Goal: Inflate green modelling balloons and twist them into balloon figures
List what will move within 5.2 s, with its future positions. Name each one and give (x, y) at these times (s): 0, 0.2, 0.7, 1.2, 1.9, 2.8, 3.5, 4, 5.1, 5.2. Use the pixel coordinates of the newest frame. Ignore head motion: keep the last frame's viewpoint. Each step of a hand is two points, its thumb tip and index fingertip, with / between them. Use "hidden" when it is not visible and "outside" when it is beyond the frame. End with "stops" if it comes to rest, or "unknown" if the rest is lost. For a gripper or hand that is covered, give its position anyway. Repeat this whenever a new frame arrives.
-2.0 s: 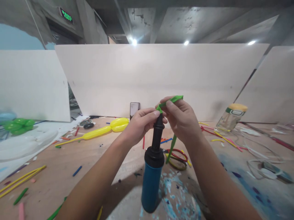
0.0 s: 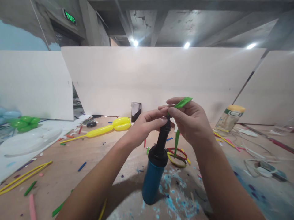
green modelling balloon: (185, 102) (184, 102) (179, 105) (179, 106) (181, 104) (180, 105) (184, 95) (180, 93) stops
blue and black hand pump: (156, 166) (156, 166) (155, 166) (157, 167) (157, 168) (157, 167) (153, 167) (152, 168) (151, 170) (149, 171)
left hand: (168, 120)/(173, 115) (168, 120)/(172, 116) (168, 120)/(171, 119) (169, 124)/(167, 117) (168, 125)/(166, 120) (167, 124)/(167, 117) (164, 123)/(163, 116) (163, 126)/(170, 121) (167, 121)/(170, 127) (163, 120)/(166, 126)
right hand: (169, 108)/(168, 102) (170, 109)/(169, 103) (168, 110)/(163, 111) (167, 114)/(164, 113) (169, 117)/(168, 106) (174, 110)/(167, 109) (173, 106)/(172, 103) (168, 108)/(168, 104) (167, 104)/(164, 102) (166, 103)/(163, 100)

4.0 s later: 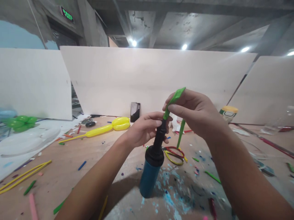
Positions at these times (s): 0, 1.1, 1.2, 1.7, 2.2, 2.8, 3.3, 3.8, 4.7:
green modelling balloon: (178, 94) (176, 94) (177, 94) (169, 94) (171, 87) (168, 89) (168, 93) (171, 92) (171, 93)
blue and black hand pump: (153, 163) (151, 165) (150, 166) (148, 172) (150, 176) (150, 178) (150, 180) stops
left hand: (163, 124)/(169, 120) (167, 119)/(169, 125) (163, 119)/(166, 124) (159, 119)/(163, 126) (162, 122)/(164, 130) (162, 123)/(164, 131) (162, 124)/(165, 131) (164, 124)/(170, 125) (160, 122)/(166, 128)
right hand: (168, 108)/(167, 104) (166, 104)/(164, 102) (166, 103)/(163, 100) (161, 106)/(156, 102) (162, 100)/(157, 97) (159, 103)/(154, 103) (160, 106)/(155, 107) (163, 105)/(158, 105) (163, 105)/(157, 106)

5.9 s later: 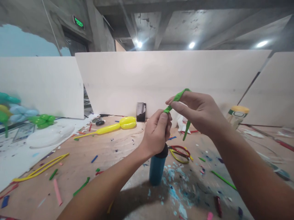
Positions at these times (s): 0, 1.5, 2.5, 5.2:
green modelling balloon: (179, 95) (160, 122) (164, 123) (160, 125)
blue and black hand pump: hidden (145, 154) (159, 150) (158, 152)
left hand: (167, 113)/(171, 122) (147, 127)/(146, 128) (149, 117)/(149, 118) (148, 116)/(148, 118)
right hand: (172, 104)/(167, 104) (160, 137)/(159, 133) (157, 130)/(154, 135) (165, 125)/(163, 121)

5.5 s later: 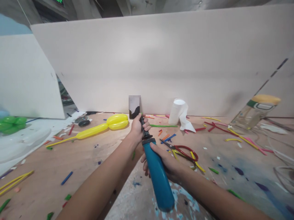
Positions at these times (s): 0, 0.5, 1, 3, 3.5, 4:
green modelling balloon: (162, 126) (162, 127) (161, 127) (111, 98) (97, 94) (102, 93)
blue and black hand pump: (156, 168) (156, 171) (156, 170) (128, 214) (136, 194) (156, 181)
left hand: (143, 114)/(145, 116) (143, 115)/(144, 118) (142, 117)/(143, 120) (102, 96)/(99, 99) (122, 114)/(119, 116) (133, 122)/(132, 125)
right hand: (149, 143)/(143, 150) (150, 145)/(145, 155) (149, 145)/(143, 158) outside/(119, 202) (133, 179)/(127, 191) (141, 154)/(141, 156)

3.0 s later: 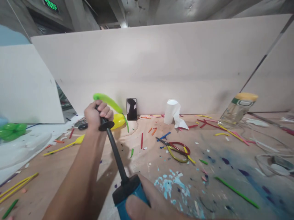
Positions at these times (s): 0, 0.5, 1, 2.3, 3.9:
green modelling balloon: (110, 101) (97, 99) (102, 98) (98, 102) (108, 114)
blue and black hand pump: (128, 194) (135, 185) (153, 174) (137, 161) (137, 162)
left hand: (102, 100)/(100, 104) (120, 115)/(117, 118) (131, 122)/(130, 125) (119, 125)/(119, 127) (120, 124)/(120, 128)
right hand: (130, 199)/(120, 188) (131, 170)/(127, 183) (139, 150)/(139, 153) (135, 100)/(135, 104) (134, 112)/(135, 109)

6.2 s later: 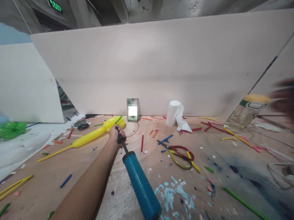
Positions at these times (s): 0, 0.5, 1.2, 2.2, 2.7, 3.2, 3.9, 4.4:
green modelling balloon: (117, 120) (117, 116) (118, 109) (98, 93) (100, 87) (103, 80) (259, 68) (231, 71)
blue and black hand pump: (138, 177) (153, 169) (158, 171) (160, 187) (155, 195) (159, 192) (249, 177) (249, 177)
left hand: (120, 125)/(118, 127) (123, 113)/(122, 116) (130, 110)/(130, 113) (126, 92)/(125, 94) unknown

